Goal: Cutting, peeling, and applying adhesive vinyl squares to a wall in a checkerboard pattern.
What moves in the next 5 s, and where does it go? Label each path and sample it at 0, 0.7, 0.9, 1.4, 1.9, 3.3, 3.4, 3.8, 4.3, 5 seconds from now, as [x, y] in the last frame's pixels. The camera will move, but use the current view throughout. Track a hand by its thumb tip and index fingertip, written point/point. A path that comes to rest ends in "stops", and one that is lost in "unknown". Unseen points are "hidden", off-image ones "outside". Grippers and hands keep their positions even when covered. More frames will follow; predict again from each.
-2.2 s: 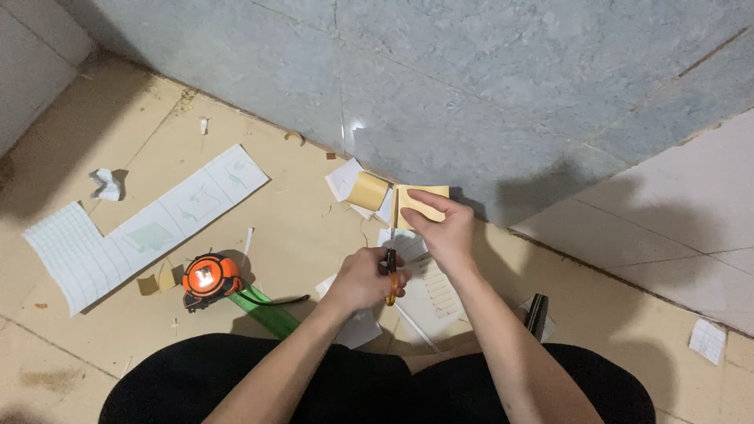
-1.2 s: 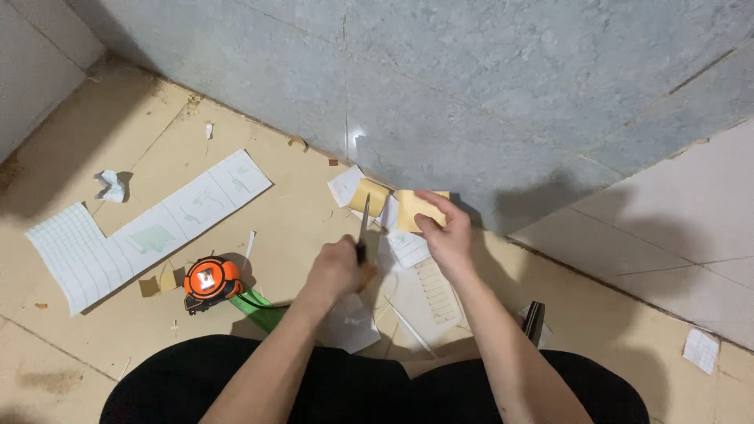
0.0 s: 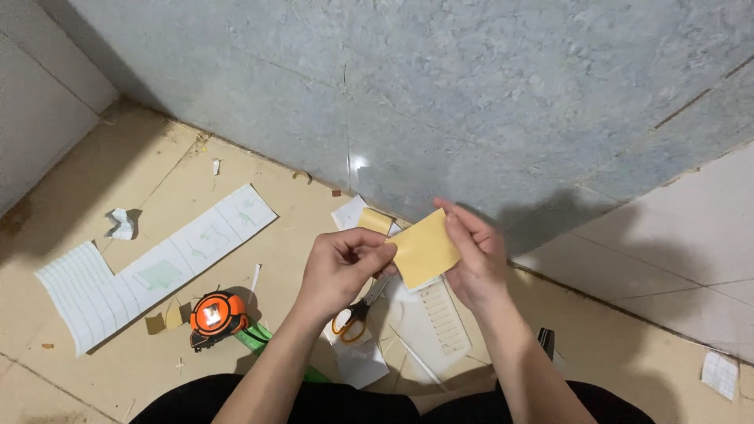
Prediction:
yellow adhesive vinyl square: [423, 249] [387, 222] [391, 222] [403, 225] [388, 231] [386, 237] [386, 238] [385, 238] [382, 242] [397, 221]
left hand: [393, 254]/[394, 246] [400, 259]/[409, 260] [407, 261]/[413, 260] [412, 281]/[414, 266] [401, 283]/[409, 280] [402, 294]/[409, 287] [402, 292]/[408, 288] [397, 290]/[405, 291] [390, 302]/[400, 290] [406, 280]/[411, 277]
right hand: [451, 221]/[441, 207] [405, 264]/[409, 246] [411, 265]/[416, 249] [432, 276]/[433, 258] [419, 280]/[418, 265] [419, 290]/[419, 274] [418, 291]/[419, 275] [416, 290]/[417, 276] [416, 293]/[414, 279] [427, 283]/[425, 269]

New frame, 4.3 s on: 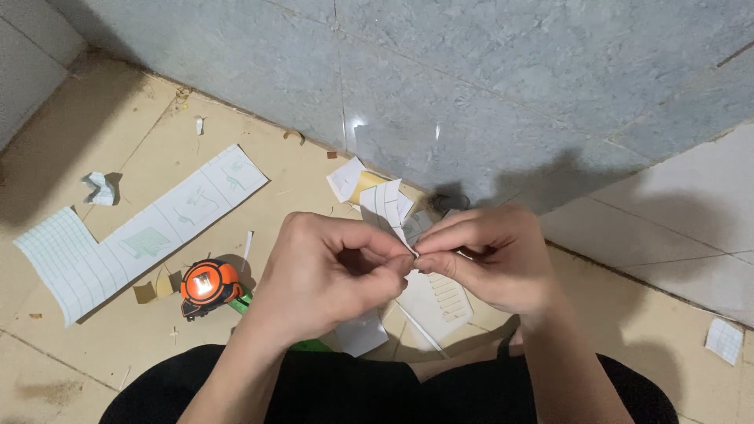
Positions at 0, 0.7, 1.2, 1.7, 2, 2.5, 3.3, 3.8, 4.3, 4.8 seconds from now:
yellow adhesive vinyl square: [385, 210] [404, 184] [402, 193] [402, 197] [404, 197] [400, 185] [399, 186] [399, 181] [416, 179] [426, 203]
left hand: [395, 279]/[407, 265] [415, 255]/[420, 252] [416, 268]/[426, 265] [412, 270]/[422, 271] [411, 270]/[419, 266] [419, 264]/[418, 254] [421, 258]/[419, 251] [421, 254]/[418, 244] [422, 276]/[421, 261] [421, 268]/[427, 220]
right hand: [424, 266]/[422, 251] [439, 257]/[437, 242] [443, 267]/[443, 251] [439, 268]/[437, 256] [437, 267]/[433, 254] [446, 270]/[446, 241] [450, 255]/[452, 234] [448, 259]/[439, 236] [448, 269]/[452, 247] [452, 271]/[449, 259]

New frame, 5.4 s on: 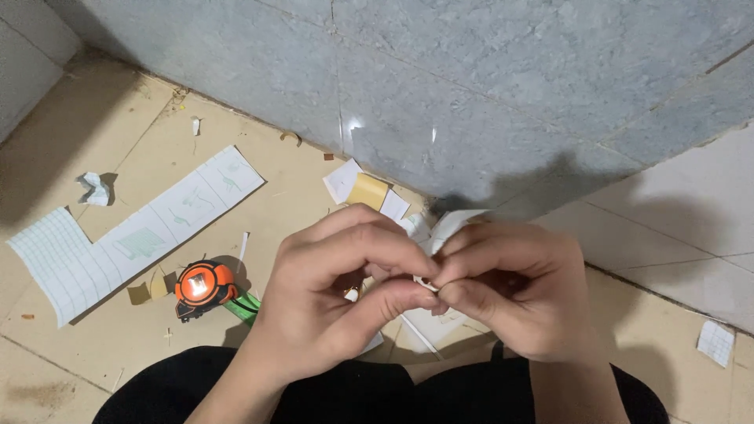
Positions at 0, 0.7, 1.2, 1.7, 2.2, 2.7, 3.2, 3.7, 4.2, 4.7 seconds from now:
yellow adhesive vinyl square: [445, 233] [435, 294] [434, 294] [430, 293] [433, 288] [433, 284] [434, 286] [429, 256] [394, 215] [385, 216]
left hand: [432, 299]/[425, 280] [409, 286]/[399, 270] [405, 294]/[368, 264] [401, 298]/[347, 272] [411, 295]/[351, 270] [416, 289]/[349, 265] [412, 299]/[352, 265] [397, 279]/[339, 258] [412, 254]/[358, 292] [411, 256]/[361, 296]
right hand: [442, 295]/[442, 284] [446, 273]/[447, 267] [442, 282]/[439, 265] [436, 283]/[434, 273] [442, 280]/[441, 266] [439, 277]/[441, 264] [438, 280]/[443, 266] [443, 237]/[458, 221] [436, 263]/[474, 252] [438, 264]/[466, 271]

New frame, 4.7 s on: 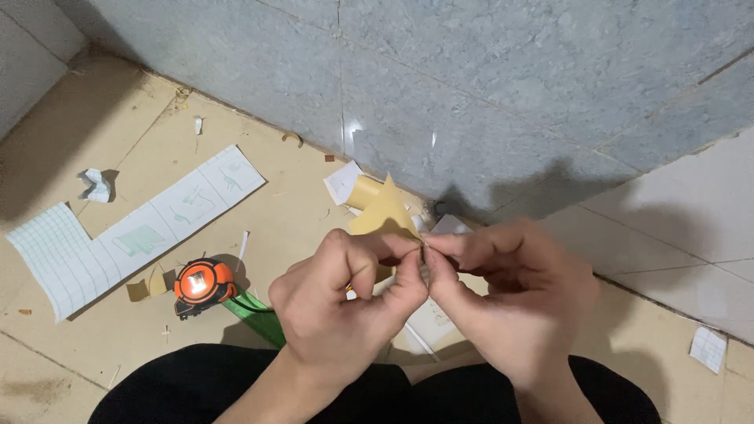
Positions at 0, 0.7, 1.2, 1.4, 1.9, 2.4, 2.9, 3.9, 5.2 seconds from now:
yellow adhesive vinyl square: [388, 216] [417, 266] [392, 263] [396, 258] [400, 295] [415, 246] [416, 231] [555, 132] outside
white gridded backing paper: hidden hidden [419, 245] [418, 245] [430, 266] [434, 244] [434, 223] [522, 361] [522, 361]
left hand: [413, 256]/[364, 294] [394, 268]/[443, 241] [411, 263]/[411, 256] [410, 281]/[413, 268] [394, 265]/[397, 270] [412, 253]/[407, 252] [406, 244]/[380, 234] [553, 164]/[507, 100] outside
right hand: [439, 264]/[467, 272] [444, 264]/[471, 247] [439, 263]/[471, 245] [435, 267]/[437, 257] [439, 261]/[434, 254] [440, 247]/[433, 241] [424, 236]/[435, 235] [552, 114]/[543, 113] outside

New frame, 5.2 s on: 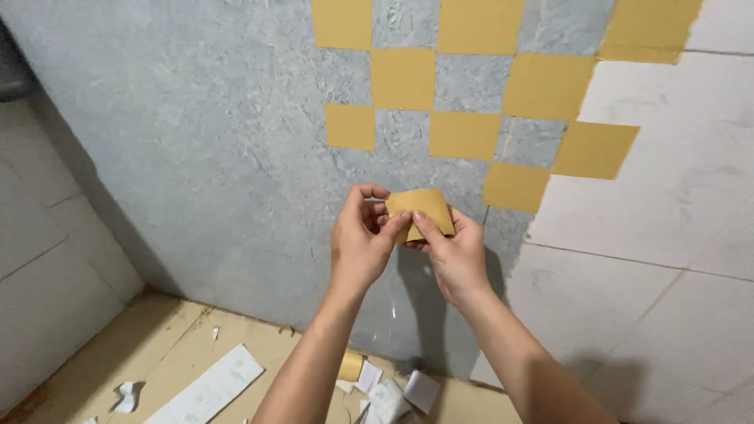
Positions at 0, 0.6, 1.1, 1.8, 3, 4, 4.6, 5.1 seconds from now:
yellow adhesive vinyl square: [419, 214] [405, 192] [406, 189] [409, 189] [407, 189] [405, 185] [408, 179] [404, 173]
left hand: [405, 216]/[387, 198] [395, 184]/[364, 165] [389, 178]/[354, 166] [395, 178]/[359, 168] [393, 179]/[360, 169] [393, 183]/[355, 176] [383, 207]/[352, 205] [415, 227]/[398, 172]
right hand: [414, 210]/[415, 209] [422, 194]/[422, 197] [422, 189]/[419, 186] [426, 188]/[423, 180] [429, 190]/[423, 176] [407, 190]/[394, 181] [404, 217]/[383, 192] [427, 229]/[406, 181]

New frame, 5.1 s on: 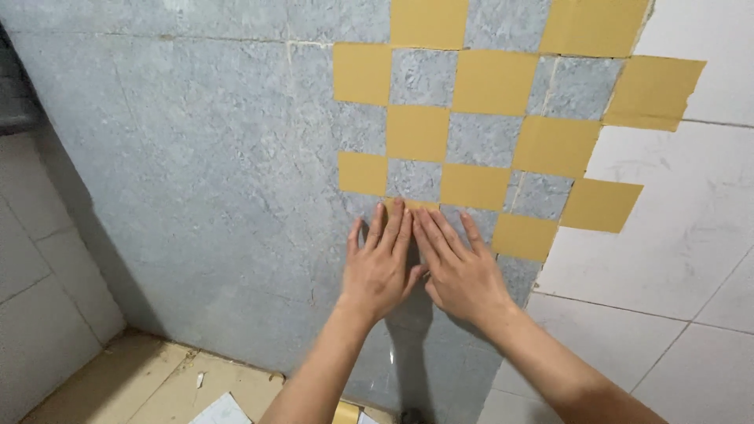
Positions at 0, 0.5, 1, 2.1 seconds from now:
left hand: [422, 267]/[408, 212] [422, 289]/[402, 230] [426, 288]/[401, 233] [412, 274]/[404, 220]
right hand: [434, 269]/[416, 222] [433, 267]/[421, 228] [430, 268]/[423, 232] [436, 258]/[430, 234]

